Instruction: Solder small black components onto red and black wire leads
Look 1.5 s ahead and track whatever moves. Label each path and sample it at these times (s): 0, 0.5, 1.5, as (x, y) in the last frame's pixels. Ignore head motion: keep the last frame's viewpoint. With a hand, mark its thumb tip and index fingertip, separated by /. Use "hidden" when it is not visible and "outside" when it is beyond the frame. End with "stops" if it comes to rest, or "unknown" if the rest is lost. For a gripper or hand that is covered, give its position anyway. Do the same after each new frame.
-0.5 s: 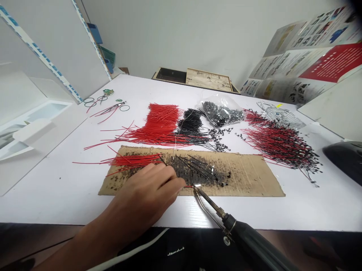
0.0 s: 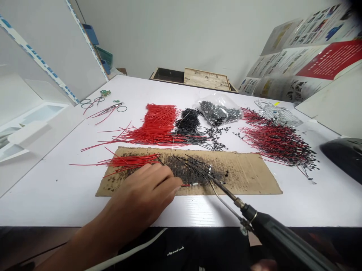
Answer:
black soldering gun: hidden (341, 201) outside
red wire lead with small black component: (185, 185) (192, 177) (228, 143)
left hand: (171, 184)/(179, 189) (183, 175)/(186, 179) (234, 145)/(234, 146)

